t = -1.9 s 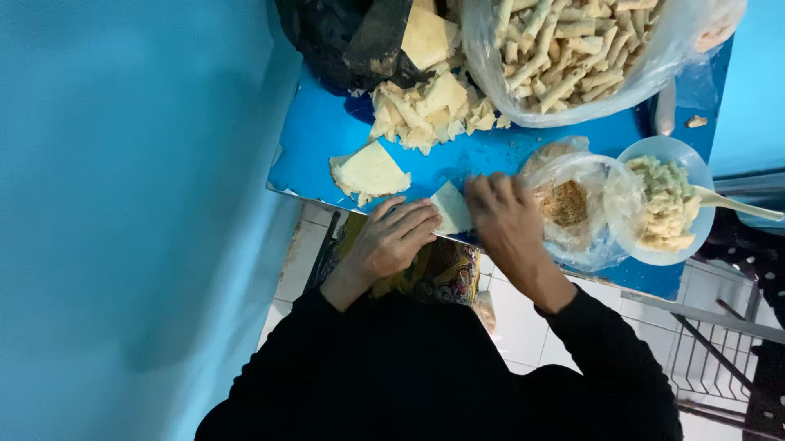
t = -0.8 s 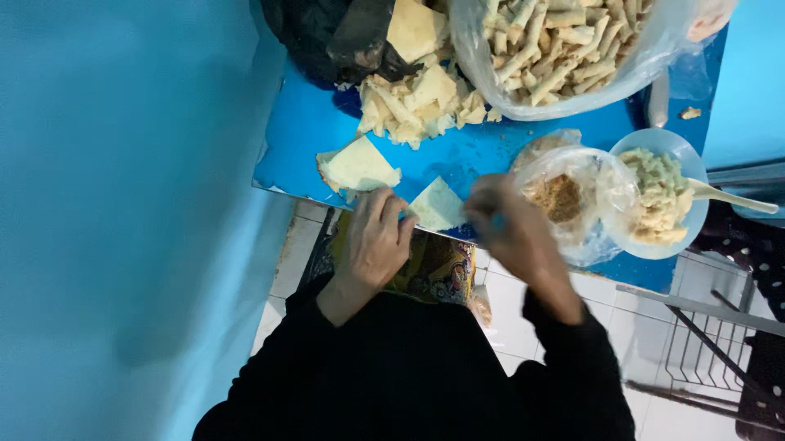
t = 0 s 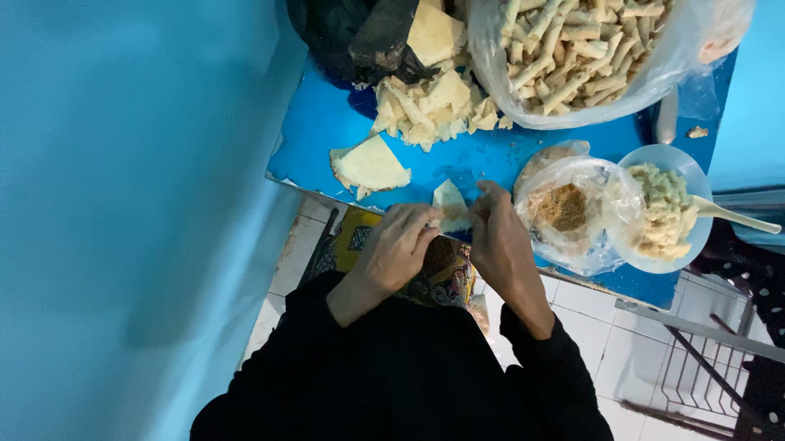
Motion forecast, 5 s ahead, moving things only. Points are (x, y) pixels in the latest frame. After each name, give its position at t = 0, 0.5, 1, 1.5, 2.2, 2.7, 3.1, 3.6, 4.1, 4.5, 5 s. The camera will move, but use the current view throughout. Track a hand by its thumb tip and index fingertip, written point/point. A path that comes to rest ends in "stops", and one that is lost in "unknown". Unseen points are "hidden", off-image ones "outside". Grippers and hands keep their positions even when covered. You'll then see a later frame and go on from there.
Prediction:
triangular pastry wrapper: (450, 207) (446, 198) (445, 195) (447, 193) (448, 190) (449, 189) (447, 189) (445, 194) (446, 182) hidden hidden
left hand: (438, 230)/(434, 215) (425, 223)/(431, 215) (425, 222)/(426, 214) (437, 231)/(432, 212) (428, 203)/(435, 198) (437, 208)/(437, 199) (430, 208)/(435, 198) (429, 217)/(436, 202) (441, 194)/(428, 141) (356, 185)/(356, 151) (366, 183)/(374, 165)
right hand: (477, 217)/(483, 187) (452, 234)/(458, 189) (451, 223)/(455, 177) (459, 229)/(454, 192) (451, 207)/(452, 170) (457, 209)/(458, 170) (458, 212)/(459, 169) (463, 211)/(459, 174) (459, 202)/(466, 152) (534, 125)/(551, 76) (391, 163)/(393, 123)

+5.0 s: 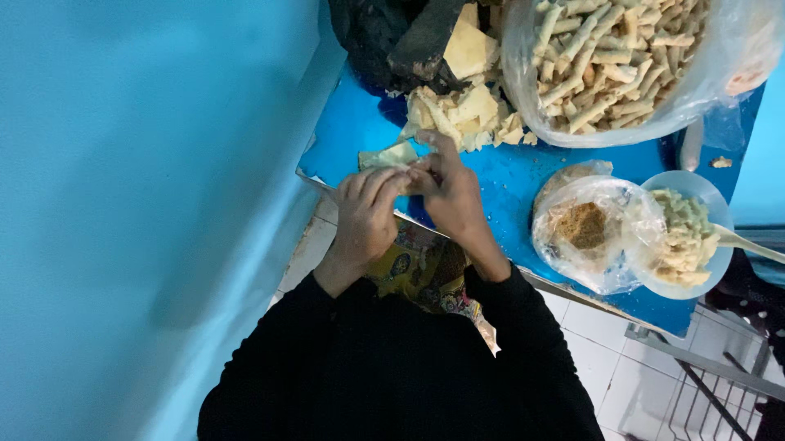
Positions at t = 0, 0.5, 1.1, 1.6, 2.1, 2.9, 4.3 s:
triangular pastry wrapper: (400, 159) (457, 208) (467, 218) (464, 229) (463, 108) stops
triangular pastry wrapper: hidden hidden hidden hidden hidden (396, 167) (461, 194)
left hand: (391, 191)/(400, 174) (429, 221)/(431, 195) (443, 242)/(449, 229) (450, 243)/(452, 238) (431, 128)/(450, 97) (388, 190)/(385, 144) (436, 227)/(441, 203)
right hand: (416, 174)/(422, 136) (476, 228)/(478, 197) (674, 311)/(666, 282) (666, 315)/(666, 291) (668, 310)/(660, 285) (414, 198)/(423, 167) (481, 232)/(470, 211)

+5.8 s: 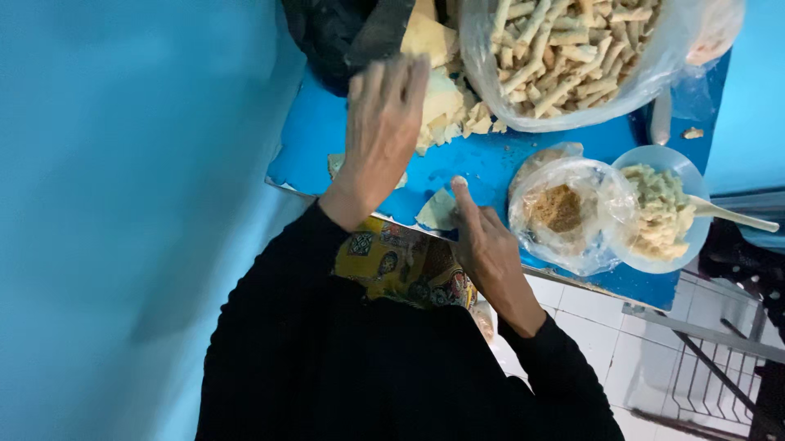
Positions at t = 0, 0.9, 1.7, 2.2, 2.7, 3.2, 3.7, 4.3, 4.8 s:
left hand: (415, 97)/(422, 68) (426, 225)/(418, 209) (421, 226)/(418, 215) (413, 235)/(429, 214) (421, 230)/(431, 219) (427, 226)/(434, 209) (429, 207)/(431, 206) (422, 227)/(429, 215) (433, 236)/(428, 203)
right hand: (462, 225)/(459, 181) (537, 223)/(550, 190) (444, 217)/(444, 199) (470, 222)/(478, 196) (456, 226)/(464, 192) (447, 214)/(449, 171) (449, 209)/(458, 162) (450, 222)/(454, 185) (449, 234)/(445, 197)

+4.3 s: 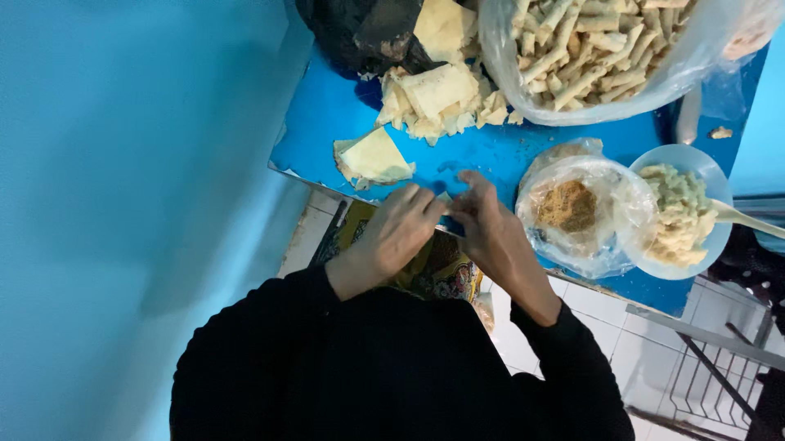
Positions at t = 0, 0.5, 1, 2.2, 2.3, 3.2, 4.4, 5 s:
triangular pastry wrapper: (445, 201) (448, 198) (466, 173) hidden hidden hidden hidden hidden
triangular pastry wrapper: hidden hidden (382, 156) (402, 119) (385, 147) (452, 200) stops
left hand: (430, 221)/(438, 209) (441, 230)/(438, 196) (378, 184)/(372, 152) (369, 173)/(370, 158) (372, 173)/(369, 158) (434, 234)/(436, 220) stops
right hand: (460, 217)/(466, 178) (458, 229)/(456, 191) (479, 172)/(494, 125) (391, 155)/(408, 102) (392, 166)/(405, 111) (501, 208)/(489, 184) (470, 200)/(456, 171) (476, 200)/(466, 176)

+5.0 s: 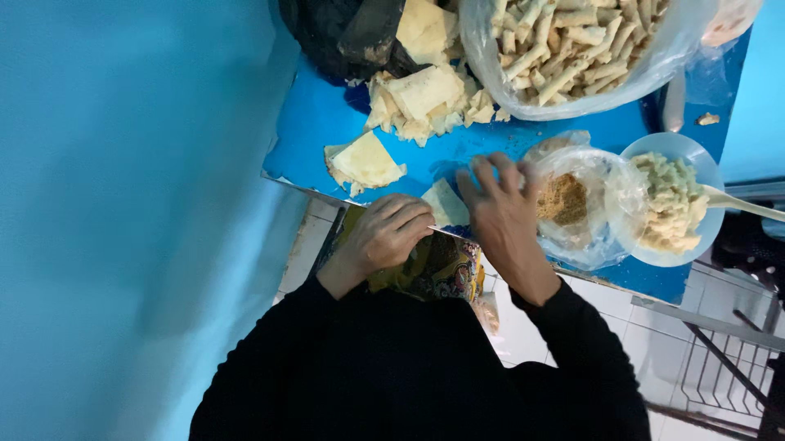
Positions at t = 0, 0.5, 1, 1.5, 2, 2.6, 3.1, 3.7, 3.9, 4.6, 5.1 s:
left hand: (430, 232)/(429, 221) (427, 233)/(430, 221) (414, 214)/(410, 201) (419, 211)/(409, 208) (418, 218)/(423, 207) (427, 235)/(432, 218) (417, 237)/(431, 216) (418, 226)/(412, 202) (424, 226)/(423, 201) (432, 206)/(429, 203) (432, 209)/(434, 201)
right hand: (470, 196)/(458, 174) (553, 212)/(554, 193) (558, 196)/(563, 190) (449, 226)/(432, 206) (470, 213)/(470, 191) (468, 214)/(462, 183) (459, 218)/(463, 198) (446, 225)/(444, 191) (442, 227)/(449, 188) (447, 213)/(448, 160) (450, 208)/(450, 165)

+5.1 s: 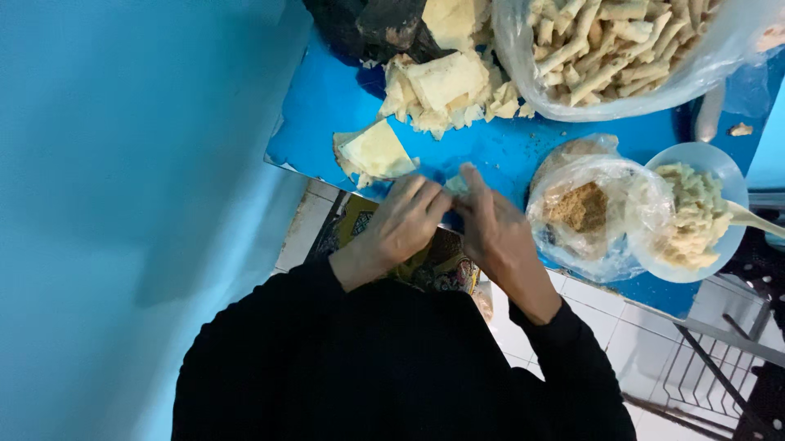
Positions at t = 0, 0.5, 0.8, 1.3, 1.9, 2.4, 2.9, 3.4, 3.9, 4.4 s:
triangular pastry wrapper: hidden hidden hidden hidden (389, 147) (403, 121) (446, 192) (446, 199) stops
left hand: (444, 205)/(446, 197) (433, 211)/(442, 195) (440, 206)/(444, 194) (452, 225)/(444, 185) (369, 170)/(376, 141) (363, 165)/(364, 137) (426, 221)/(429, 198) (428, 225)/(429, 212) (427, 225)/(429, 211) (423, 220)/(434, 212)
right hand: (463, 206)/(468, 162) (461, 208)/(471, 168) (464, 209)/(474, 160) (464, 227)/(468, 186) (570, 119)/(592, 82) (409, 141)/(433, 84) (476, 221)/(487, 176) (678, 298)/(691, 257) (673, 300)/(668, 274) (636, 276)/(633, 260)

